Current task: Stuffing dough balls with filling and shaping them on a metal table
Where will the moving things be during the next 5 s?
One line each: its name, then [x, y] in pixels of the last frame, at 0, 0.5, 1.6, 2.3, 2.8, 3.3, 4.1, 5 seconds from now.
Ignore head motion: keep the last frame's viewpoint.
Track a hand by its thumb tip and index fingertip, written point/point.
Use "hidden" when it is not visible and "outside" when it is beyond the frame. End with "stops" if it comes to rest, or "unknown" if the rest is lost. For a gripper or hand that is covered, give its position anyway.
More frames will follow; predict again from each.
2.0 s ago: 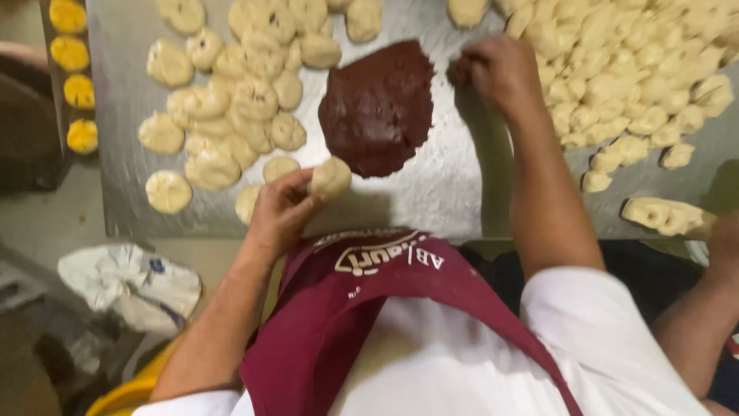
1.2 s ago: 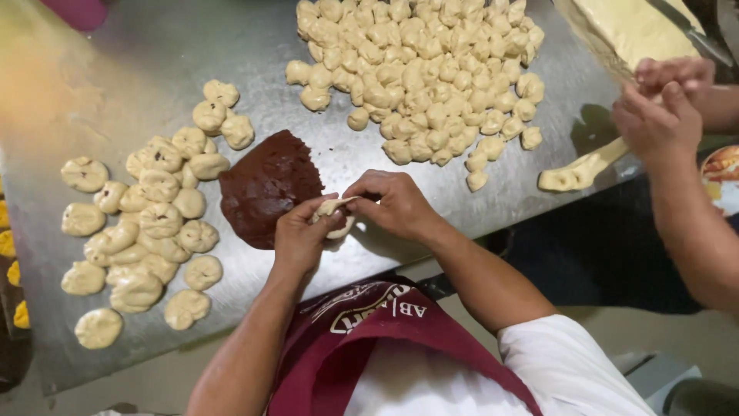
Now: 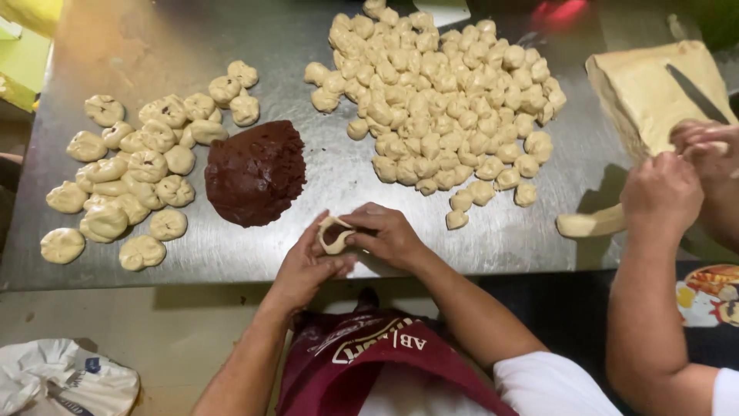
pale dough ball: [335, 235] [358, 233] [211, 178] [177, 195] stops
pale dough ball: hidden hidden hidden [298, 189] [320, 196] [271, 248] [276, 253] [339, 220]
left hand: [341, 262]/[323, 215] [355, 239]/[344, 236] [144, 237]/[142, 222] [214, 217]/[224, 206] [314, 204]/[307, 192] [272, 248]/[274, 243] [287, 271]/[273, 225] [331, 220]/[334, 227]
right hand: [346, 242]/[339, 220] [361, 233]/[358, 220] [283, 128]/[282, 118] [307, 184]/[309, 143] [305, 137]/[310, 132] [313, 144]/[314, 142] [294, 272]/[277, 238] [347, 222]/[337, 206]

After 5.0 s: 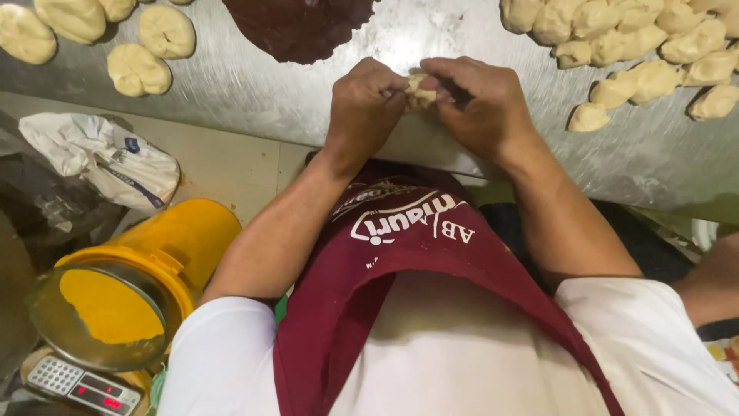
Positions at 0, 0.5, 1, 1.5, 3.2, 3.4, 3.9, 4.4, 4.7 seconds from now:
pale dough ball: [420, 91] outside stops
pale dough ball: hidden hidden [388, 117] outside [292, 96] [302, 75] [372, 211] [446, 340] [409, 380]
small lump of brown filling: hidden hidden hidden hidden hidden [311, 47] [370, 210] [364, 299] [361, 342]
left hand: [407, 85]/[410, 99] [390, 98]/[394, 62] [206, 81]/[202, 64] outside [288, 86]/[287, 77] [275, 69]/[299, 51] [376, 225]/[379, 183] [428, 321]/[438, 298] [407, 363]/[411, 336]
right hand: [431, 95]/[424, 64] [431, 28]/outside [372, 110]/[377, 96] outside outside [321, 29]/[302, 9] [425, 243]/[404, 249] [451, 405]/[439, 374] outside/[408, 401]

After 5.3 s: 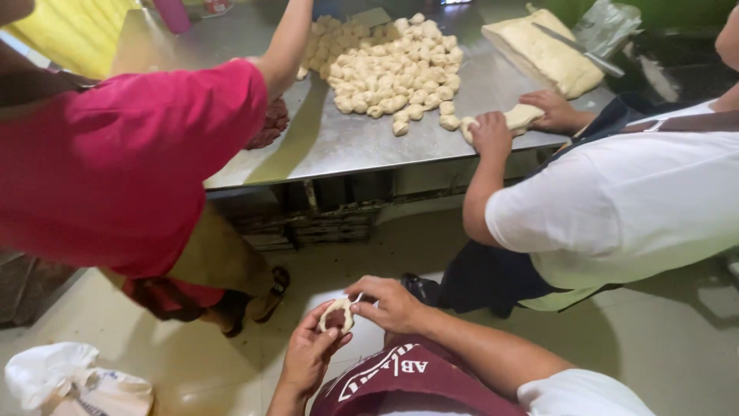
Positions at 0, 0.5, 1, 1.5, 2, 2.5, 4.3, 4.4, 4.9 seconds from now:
mound of dark brown filling: [269, 122] [269, 122] [269, 122] [269, 122] [269, 122] [269, 122] [281, 121] [261, 121] [253, 159]
pale dough ball: [336, 317] [310, 233] [326, 160] [329, 160] [260, 144] [176, 123] hidden hidden hidden
small lump of brown filling: [335, 319] [305, 220] hidden hidden hidden hidden hidden hidden hidden
left hand: [338, 331]/[334, 303] [320, 237]/[300, 212] [324, 142]/[321, 140] [324, 147]/[320, 132] [238, 132]/[238, 117] [174, 93]/[173, 81] [259, 67]/[265, 76] [247, 84]/[249, 79] [273, 174]/[243, 131]
right hand: [352, 305]/[346, 291] [314, 228]/[306, 210] [326, 141]/[323, 137] [331, 150]/[322, 130] [283, 117]/[284, 116] [300, 130]/[303, 129] [296, 97]/[294, 95] [257, 88]/[256, 88] [279, 80]/[278, 78]

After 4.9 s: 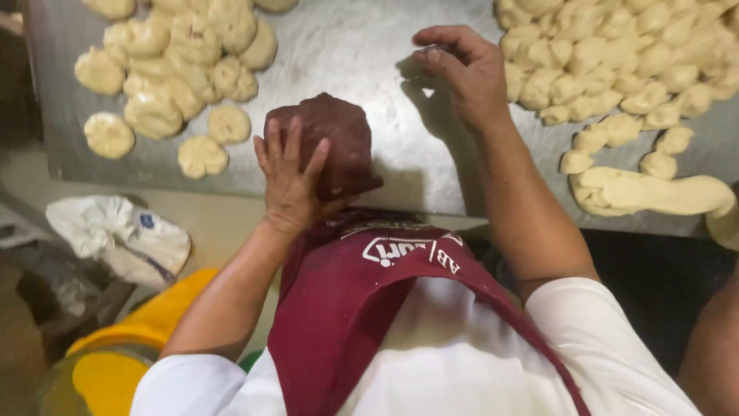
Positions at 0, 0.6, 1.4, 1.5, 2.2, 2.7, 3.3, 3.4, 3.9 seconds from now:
mound of dark brown filling: [327, 144] [381, 78] [369, 80] stops
pale dough ball: hidden hidden [464, 165] [464, 165] [384, 191] [320, 196] [393, 181] [419, 178] [423, 179]
small lump of brown filling: hidden hidden hidden hidden hidden [441, 101] [448, 150] [425, 182] [427, 181]
left hand: [357, 199]/[326, 143] [389, 97]/[387, 25] [388, 188]/[401, 164] [401, 204]/[412, 183] [375, 208]/[383, 182] [322, 199]/[324, 187] [377, 168]/[390, 164] [421, 168]/[430, 160] [440, 211]/[419, 141]
right hand: [421, 55]/[418, 41] outside [520, 119]/[521, 108] [531, 102]/[534, 97] [422, 89]/[428, 65] [439, 99]/[451, 77] [457, 148]/[462, 139] [427, 175]/[426, 161] [441, 214]/[441, 184]

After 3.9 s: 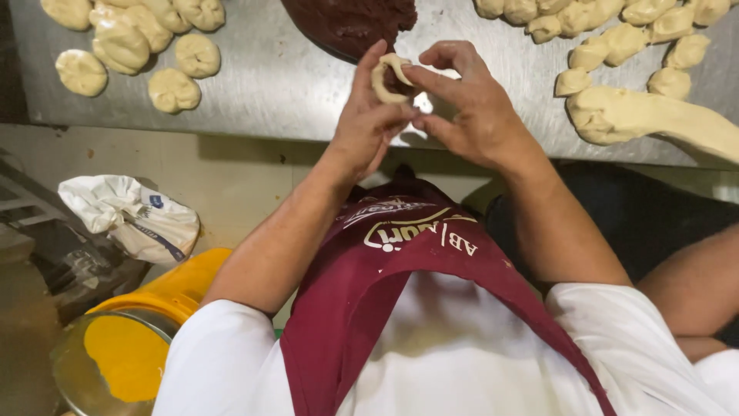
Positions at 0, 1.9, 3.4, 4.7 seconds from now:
pale dough ball: [391, 80] [318, 83] [277, 59] [277, 59]
pale dough ball: hidden hidden [342, 191] [383, 179]
left hand: [412, 118]/[387, 42] [322, 97]/[307, 69] [342, 192]/[341, 183] [388, 190]/[386, 161]

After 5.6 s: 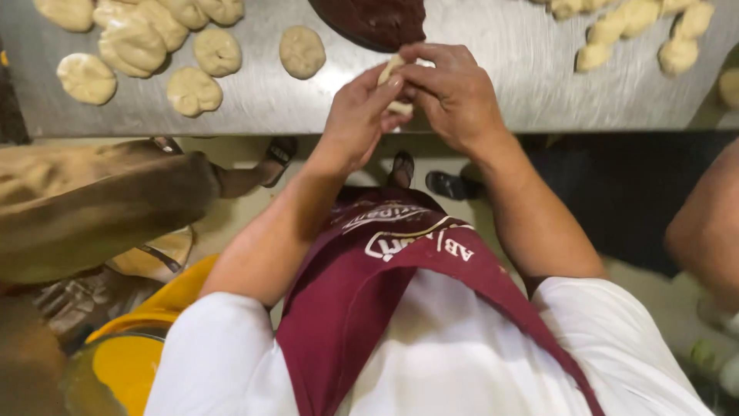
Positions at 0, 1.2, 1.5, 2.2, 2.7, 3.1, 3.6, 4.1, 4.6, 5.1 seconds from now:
pale dough ball: [396, 84] [485, 89] [487, 86] [475, 101] [463, 84] [377, 47] outside outside stops
pale dough ball: hidden hidden hidden hidden hidden hidden [440, 76] [450, 62] [462, 45] [476, 59]
left hand: [399, 81]/[405, 63] [484, 101]/[484, 73] [472, 87]/[475, 86] [452, 103]/[459, 78] [455, 91]/[460, 74] [315, 47]/[312, 19] outside outside [292, 23]/outside [471, 78]/[457, 44]
right hand: [415, 80]/[404, 68] [497, 94]/[502, 64] [504, 90]/[499, 84] [487, 40]/[486, 20] [473, 96]/[471, 89] [440, 14]/[447, 7] [450, 65]/[455, 64] outside [451, 61]/[457, 45] outside

